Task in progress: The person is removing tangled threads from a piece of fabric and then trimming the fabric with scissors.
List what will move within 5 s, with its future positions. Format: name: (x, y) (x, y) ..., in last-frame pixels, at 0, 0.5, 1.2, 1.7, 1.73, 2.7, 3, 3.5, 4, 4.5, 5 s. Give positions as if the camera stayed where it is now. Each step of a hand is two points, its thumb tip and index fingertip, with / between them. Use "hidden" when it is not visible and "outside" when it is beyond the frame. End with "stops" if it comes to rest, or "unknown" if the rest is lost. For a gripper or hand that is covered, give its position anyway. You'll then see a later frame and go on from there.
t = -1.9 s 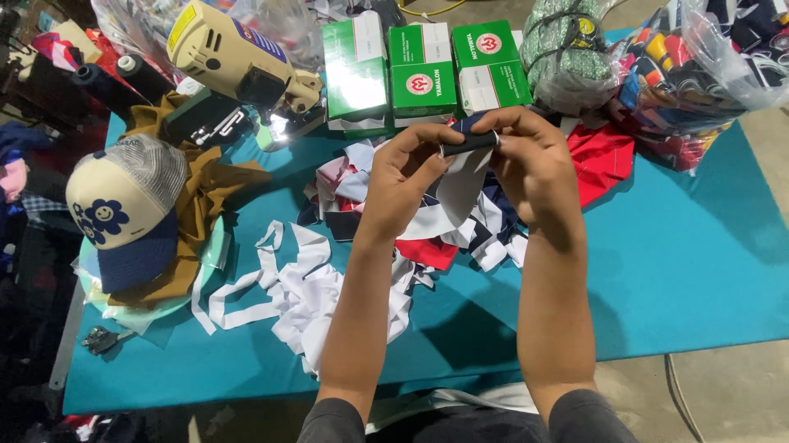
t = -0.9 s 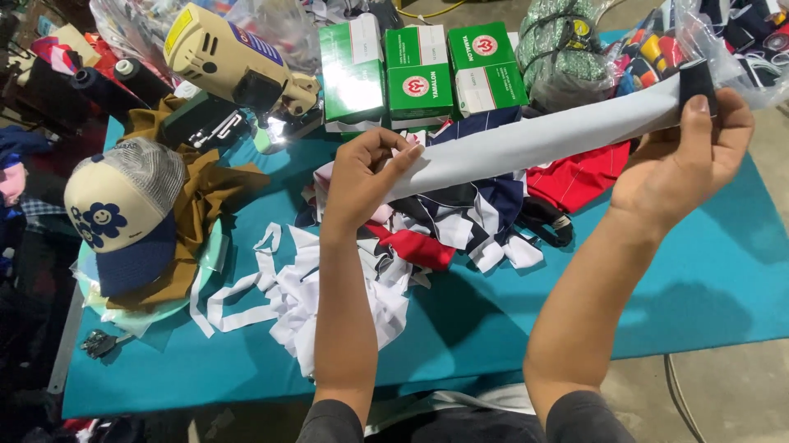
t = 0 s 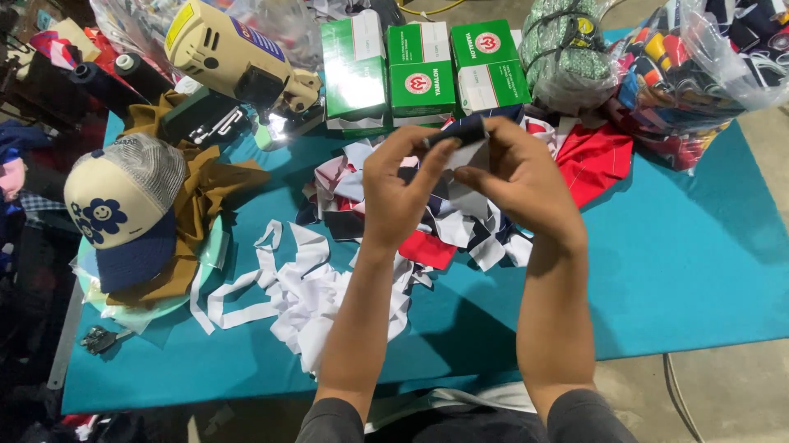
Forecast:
black and white fabric strip: (461, 141) (376, 140) (459, 147) (479, 135) (479, 135) (470, 171) (471, 165) (464, 165) (472, 145) (529, 134) (535, 131)
left hand: (451, 147)/(452, 141) (265, 113)/(291, 126) (454, 155)/(451, 144) (477, 156)/(429, 82) (478, 157)/(441, 86) (446, 172)/(461, 155) (442, 169)/(462, 130) (470, 164)/(477, 144) (475, 174)/(470, 125) (423, 174)/(418, 173) (397, 168)/(383, 164)
right hand: (448, 178)/(449, 137) (477, 174)/(483, 175) (483, 151)/(473, 102) (489, 129)/(488, 123) (489, 130)/(486, 123) (503, 151)/(482, 139) (491, 150)/(494, 133) (496, 158)/(476, 89) (502, 135)/(503, 131) (652, 100)/(652, 97) (665, 99)/(666, 99)

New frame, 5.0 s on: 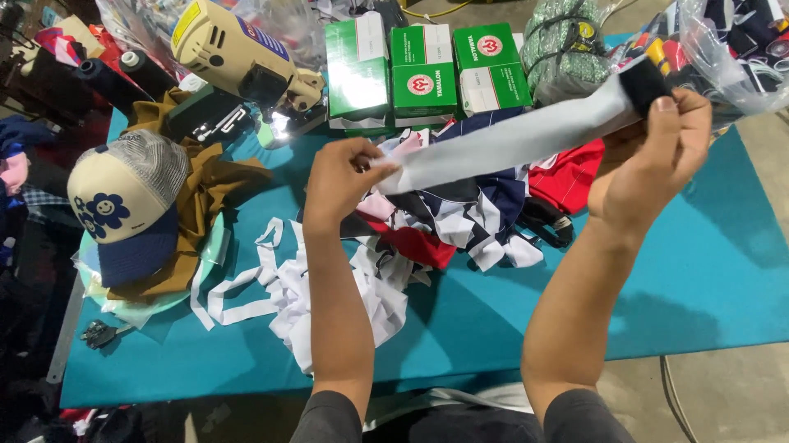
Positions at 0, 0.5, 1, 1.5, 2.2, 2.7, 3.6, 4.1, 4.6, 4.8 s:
black and white fabric strip: (536, 133) (472, 178) (474, 165) (476, 183) (484, 166) (485, 164) (475, 147) (532, 142) (589, 125) (490, 171)
left hand: (400, 167)/(386, 163) (467, 185)/(472, 148) (467, 170)/(471, 147) (454, 180)/(471, 160) (479, 180)/(484, 143) (476, 170)/(481, 144) (466, 151)/(467, 120) (486, 194)/(488, 167) (491, 180)/(486, 138) (491, 185)/(493, 157)
right hand: (665, 103)/(665, 103) (496, 163)/(491, 154) (487, 161)/(485, 143) (496, 178)/(488, 162) (492, 164)/(507, 143) (493, 161)/(491, 145) (485, 148)/(478, 134) (594, 109)/(594, 100) (621, 117)/(631, 99) (497, 175)/(491, 156)

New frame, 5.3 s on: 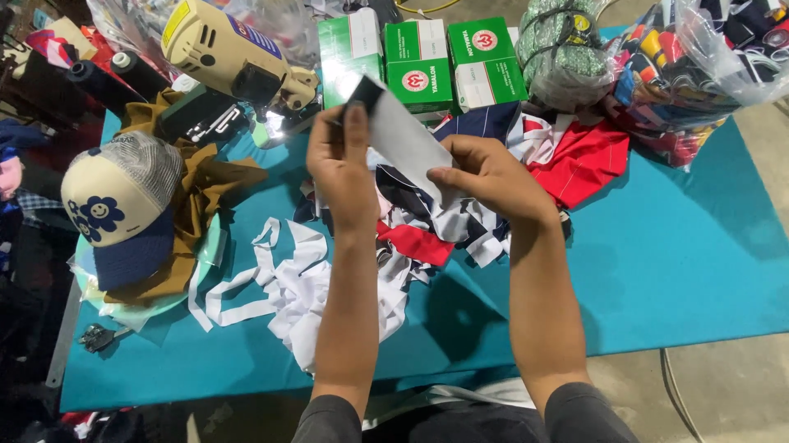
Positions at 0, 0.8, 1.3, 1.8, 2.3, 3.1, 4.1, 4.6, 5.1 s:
black and white fabric strip: (397, 135) (416, 130) (462, 154) (465, 145) (471, 167) (481, 160) (475, 143) (468, 155) (474, 139)
left hand: (354, 114)/(362, 113) (416, 140)/(416, 128) (460, 160)/(463, 145) (457, 154)/(463, 126) (463, 169)/(471, 145) (478, 166)/(482, 150) (454, 158)/(459, 125) (442, 157)/(451, 128) (453, 150)/(421, 82)
right hand: (432, 175)/(428, 174) (490, 138)/(492, 89) (477, 159)/(470, 139) (472, 149)/(471, 128) (494, 142)/(481, 138) (523, 130)/(488, 89) (495, 140)/(490, 128) (487, 150)/(485, 133) (494, 139)/(500, 123)

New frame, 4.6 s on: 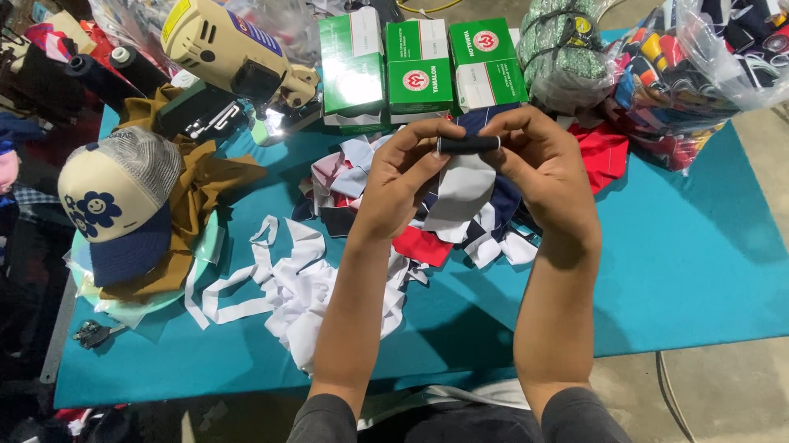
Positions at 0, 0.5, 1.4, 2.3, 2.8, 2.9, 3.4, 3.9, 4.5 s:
black and white fabric strip: (469, 153) (475, 137) (476, 146) (469, 154) (474, 153) (467, 149) (467, 152) (476, 146) (455, 140)
left hand: (442, 155)/(452, 126) (453, 148)/(422, 79) (473, 153)/(476, 134) (444, 165)/(467, 124) (475, 162)/(481, 143) (463, 157)/(467, 138) (456, 164)/(465, 139) (463, 158)/(469, 116) (444, 146)/(457, 127)
right hand: (488, 148)/(485, 132) (494, 138)/(501, 121) (519, 128)/(486, 91) (482, 148)/(486, 126) (496, 154)/(476, 82) (479, 151)/(482, 92) (490, 150)/(485, 132) (500, 141)/(508, 120) (465, 150)/(471, 107)

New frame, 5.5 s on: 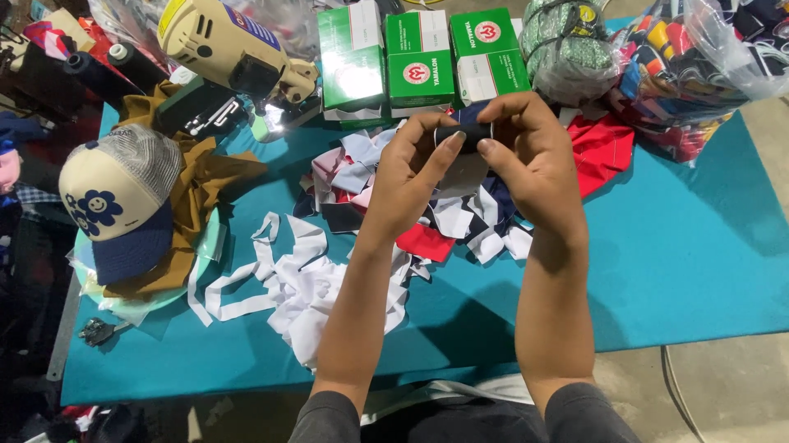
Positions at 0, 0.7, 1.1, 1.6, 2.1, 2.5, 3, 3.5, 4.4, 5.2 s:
black and white fabric strip: (464, 140) (463, 132) (467, 138) (466, 125) (469, 127) (469, 136) (461, 129) (457, 129) (555, 88) (481, 129)
left hand: (450, 144)/(456, 122) (450, 142)/(452, 114) (439, 150)/(449, 123) (472, 149)/(440, 79) (448, 142)/(452, 107) (453, 148)/(455, 122) (456, 147)/(457, 116) (446, 143)/(456, 110) (339, 106)/(349, 85) (464, 144)/(463, 113)
right hand: (482, 139)/(481, 114) (475, 137)/(471, 118) (476, 149)/(472, 119) (469, 136)/(472, 108) (483, 136)/(483, 108) (494, 133)/(485, 113) (510, 115)/(522, 53) (475, 137)/(469, 109) (569, 95)/(586, 82) (489, 134)/(498, 106)

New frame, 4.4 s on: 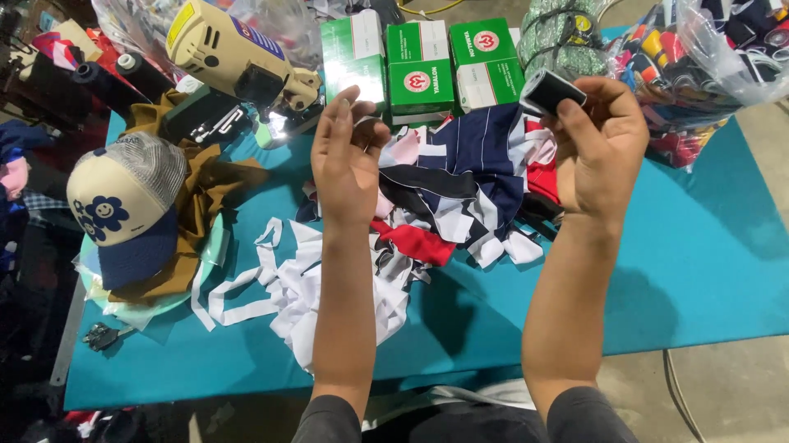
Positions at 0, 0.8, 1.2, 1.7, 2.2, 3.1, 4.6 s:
black and white fabric strip: (552, 95) (481, 135) hidden hidden hidden hidden hidden
navy pinstriped fabric: (483, 154) (483, 154) (483, 154) (483, 154) (477, 142) (468, 192) (433, 174)
left hand: (343, 113)/(353, 93) (465, 149)/(464, 119) (470, 185)/(458, 186) (475, 187)/(455, 186) (461, 186)/(460, 178) (378, 178)/(385, 163) (396, 171)/(371, 166)
right hand: (566, 101)/(583, 89) (489, 139)/(497, 113) outside (728, 48)/(728, 26) (475, 188)/(478, 160) (527, 155)/(531, 173) (489, 191)/(495, 181)

